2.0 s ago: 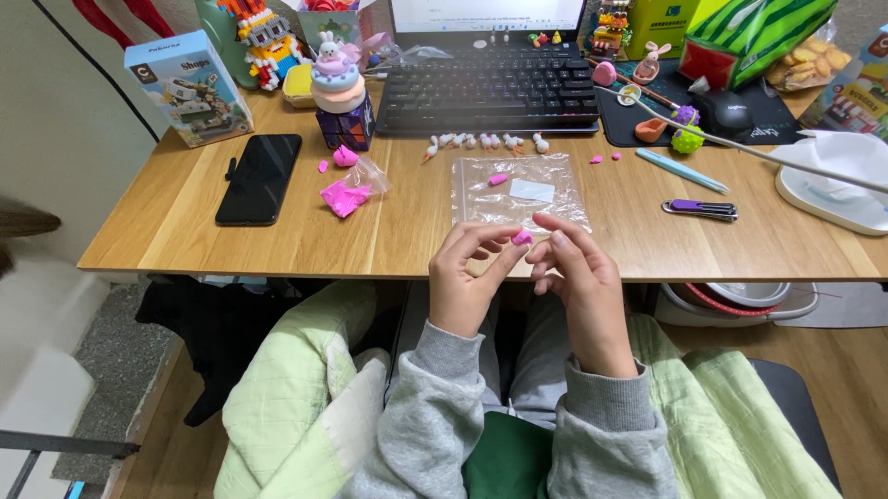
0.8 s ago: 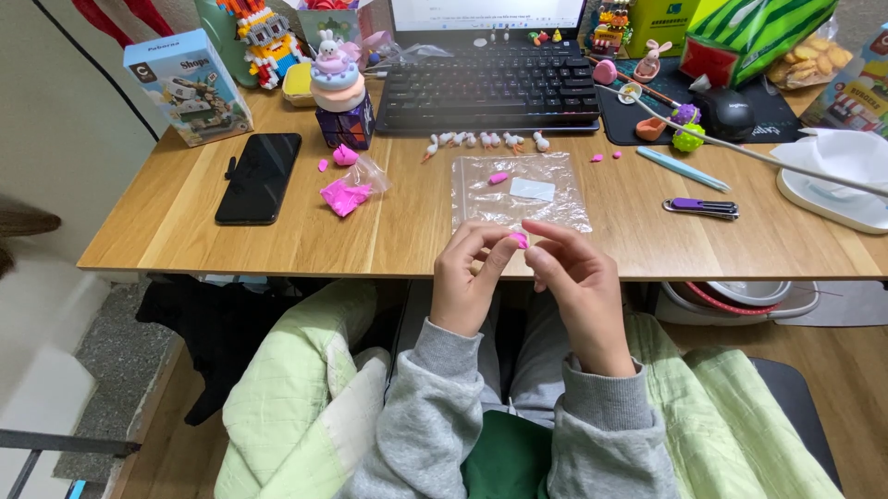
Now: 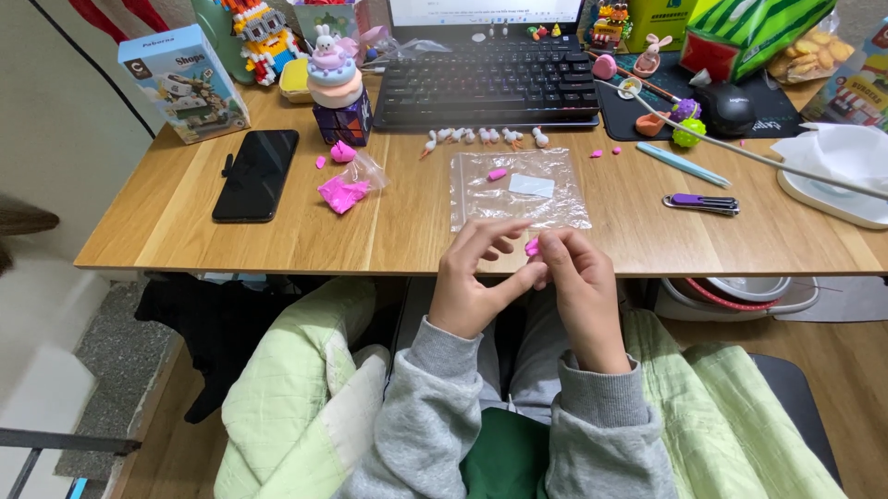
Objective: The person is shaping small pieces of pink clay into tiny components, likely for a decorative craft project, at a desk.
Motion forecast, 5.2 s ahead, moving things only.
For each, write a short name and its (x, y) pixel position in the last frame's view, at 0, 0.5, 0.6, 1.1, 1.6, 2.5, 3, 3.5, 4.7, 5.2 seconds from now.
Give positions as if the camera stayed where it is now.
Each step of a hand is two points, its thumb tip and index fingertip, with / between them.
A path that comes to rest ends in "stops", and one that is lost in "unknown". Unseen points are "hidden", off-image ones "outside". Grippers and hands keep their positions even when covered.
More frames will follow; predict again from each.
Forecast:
small pink clay piece: (533, 247) (524, 247) (526, 249) (503, 248) (507, 263) (520, 254) (519, 261) (513, 250) (525, 238) (536, 237)
left hand: (544, 267)/(529, 223) (532, 264)/(532, 230) (537, 270)/(534, 224) (516, 252)/(512, 246) (508, 237)/(508, 278) (530, 266)/(537, 241) (516, 253)/(521, 256) (530, 267)/(529, 233) (416, 210)/(407, 229) (401, 210)/(397, 200)
right hand: (546, 233)/(529, 245) (534, 241)/(519, 255) (536, 242)/(523, 252) (545, 241)/(517, 255) (516, 258)/(505, 273) (533, 248)/(522, 281) (531, 248)/(503, 271) (526, 249)/(512, 275) (531, 242)/(522, 236) (541, 238)/(527, 221)

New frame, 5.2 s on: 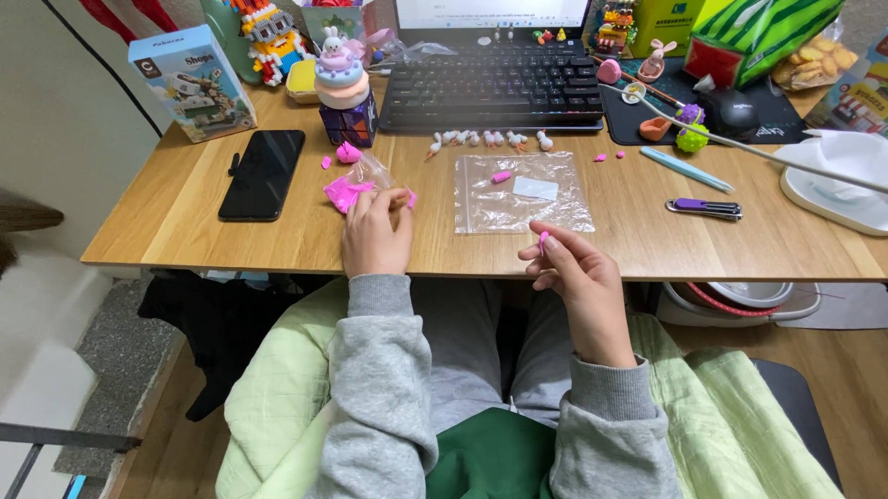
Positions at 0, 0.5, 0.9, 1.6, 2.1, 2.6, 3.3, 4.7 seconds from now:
small pink clay piece: (542, 238) (542, 241) (528, 245) hidden hidden (540, 217) (536, 170) hidden
left hand: (407, 211)/(404, 200) (400, 210)/(401, 194) (400, 209)/(402, 199) (394, 203)/(394, 198) (396, 203)/(396, 199) (394, 201)/(393, 192) (501, 158)/(498, 146) (465, 79)/(523, 80)
right hand: (548, 240)/(534, 223) (553, 238)/(536, 224) (528, 251)/(534, 223) (543, 243)/(537, 222) (566, 233)/(548, 238) (546, 215)/(535, 190) (538, 171)/(529, 172) (500, 172)/(484, 130)

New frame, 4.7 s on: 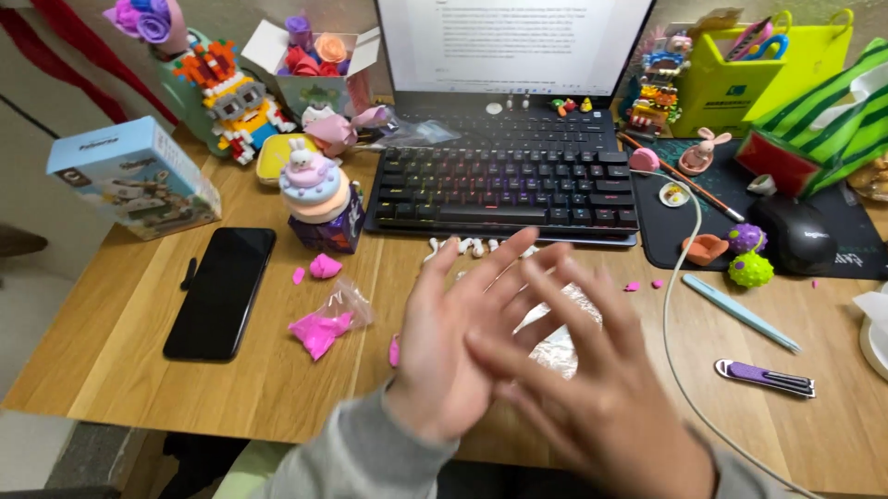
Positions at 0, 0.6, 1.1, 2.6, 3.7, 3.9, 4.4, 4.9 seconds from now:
small pink clay piece: hidden (546, 276) (546, 283) (366, 321) (360, 320) (365, 318) (372, 324) (382, 326)
teardrop-shaped pink clay scrap: (394, 352) hidden hidden (392, 355) (388, 313) (394, 307) (390, 299) (390, 299)
left hand: (456, 241)/(534, 234) (518, 214)/(559, 233) (543, 282)/(562, 258) (372, 328)/(372, 295) (369, 326)/(365, 300) (370, 326)/(366, 300) (370, 330)/(371, 303) (372, 338)/(378, 312)
right hand: (499, 384)/(477, 339) (536, 282)/(547, 264) (541, 286)/(545, 260) (401, 360)/(409, 346) (396, 324)/(400, 304) (395, 316)/(409, 304) (382, 348)/(389, 317) (387, 334)/(405, 316)

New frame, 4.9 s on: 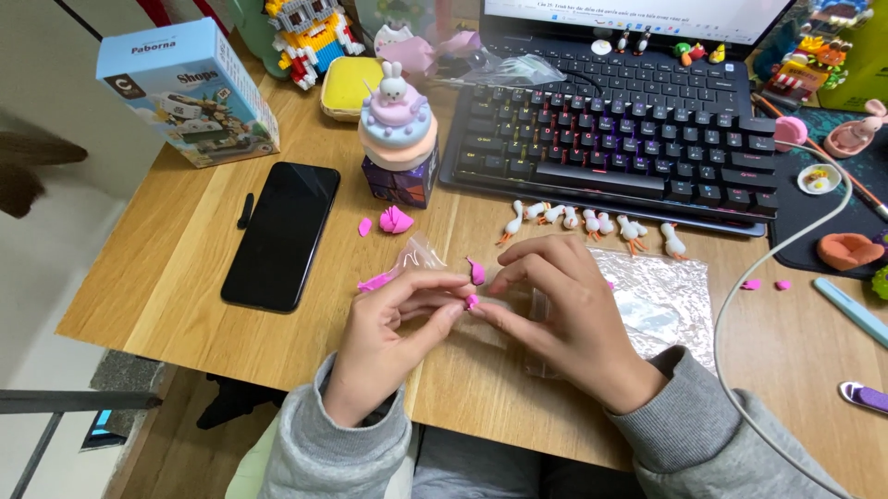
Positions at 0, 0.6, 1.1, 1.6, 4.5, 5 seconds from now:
small pink clay piece: (472, 301) (478, 312) (499, 308) (502, 304) (683, 295) (683, 284)
left hand: (460, 313)/(470, 284) (468, 315)/(476, 284) (472, 329)/(489, 280) (469, 333)/(480, 266) unknown
right hand: (476, 309)/(498, 292) (477, 323)/(472, 291) (478, 318)/(490, 280) (481, 316)/(501, 283) (666, 297)/(657, 267) (653, 286)/(668, 261)

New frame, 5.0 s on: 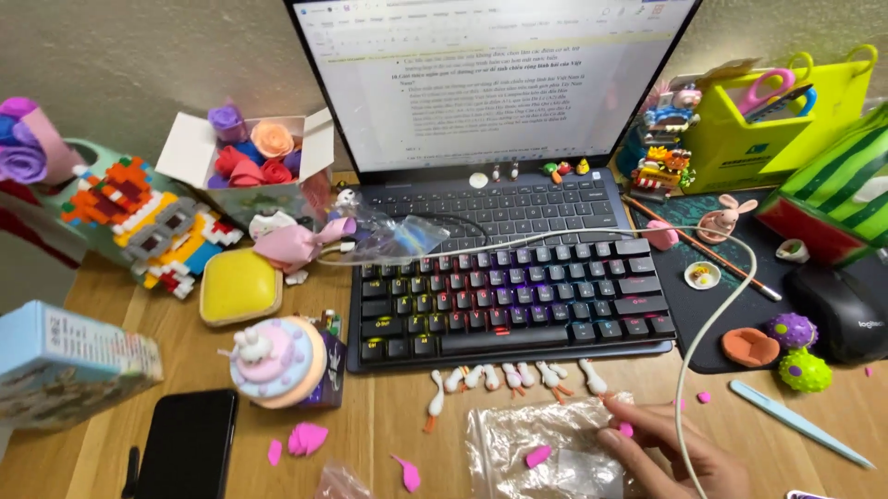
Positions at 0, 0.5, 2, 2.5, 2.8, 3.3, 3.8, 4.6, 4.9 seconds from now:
small pink clay piece: (626, 430) (607, 436) outside outside outside (521, 479) (516, 491) outside hidden
right hand: (598, 439)/(605, 403) (588, 447)/(595, 388) outside outside outside outside/(529, 466) outside/(527, 490) outside/(586, 486) unknown

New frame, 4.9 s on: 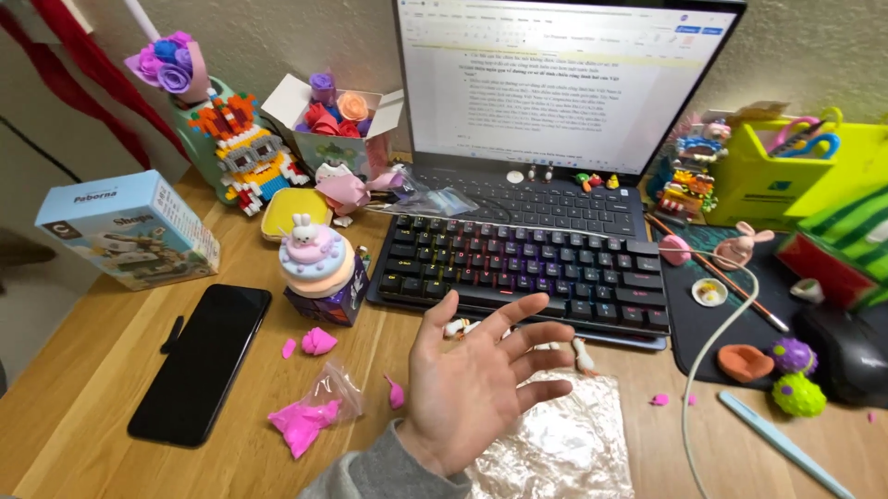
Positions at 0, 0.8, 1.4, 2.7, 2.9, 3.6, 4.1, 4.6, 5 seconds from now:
small pink clay piece: hidden hidden (561, 350) (560, 376) (558, 382) stops
left hand: (455, 292)/(546, 305) (489, 321)/(545, 321) (549, 357)/(563, 322) (566, 393)/(565, 365) (559, 390)/(568, 368) stops

